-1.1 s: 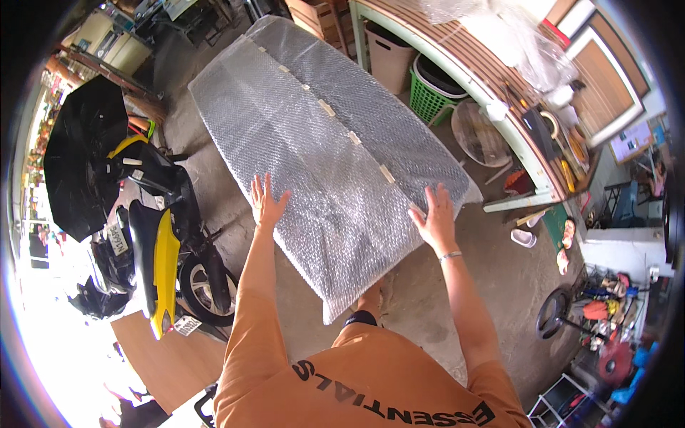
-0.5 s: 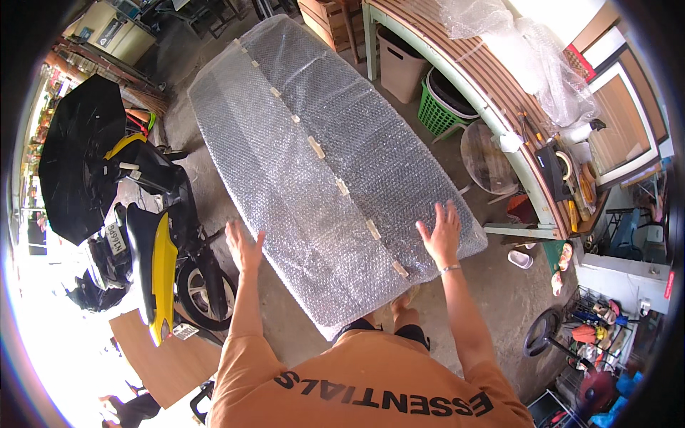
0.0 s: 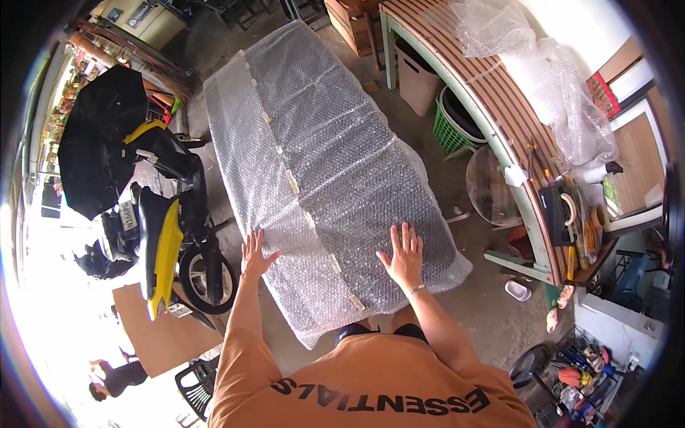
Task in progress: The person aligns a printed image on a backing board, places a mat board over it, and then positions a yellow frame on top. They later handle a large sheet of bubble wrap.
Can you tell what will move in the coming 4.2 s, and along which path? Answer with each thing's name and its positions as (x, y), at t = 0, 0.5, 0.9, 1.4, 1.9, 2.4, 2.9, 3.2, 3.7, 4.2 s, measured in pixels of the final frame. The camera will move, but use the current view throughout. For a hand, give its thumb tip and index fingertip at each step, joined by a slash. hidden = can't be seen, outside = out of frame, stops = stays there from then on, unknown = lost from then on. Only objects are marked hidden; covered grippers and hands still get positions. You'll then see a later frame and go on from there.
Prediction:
large taped bubble wrap sheet: (316, 180) (318, 171) (315, 176) (316, 178) (319, 176) (317, 181) (333, 188) (322, 184) (314, 202) (321, 219)
left hand: (280, 252)/(259, 227) (319, 242)/(292, 223) (303, 331)/(314, 333) (293, 338)/(298, 315) (295, 331)/(301, 309) (299, 334)/(307, 310) (294, 313)/(296, 305) (292, 295)/(298, 286) (279, 314)/(289, 303) (282, 343)/(293, 326)
right hand: (380, 252)/(396, 226) (413, 259)/(420, 232) (456, 258)/(463, 258) (479, 242)/(475, 242) (492, 243)/(486, 243) (479, 253)/(460, 254) (450, 245)/(442, 244) (440, 237)/(434, 243) (438, 254)/(426, 250) (454, 288)/(447, 289)

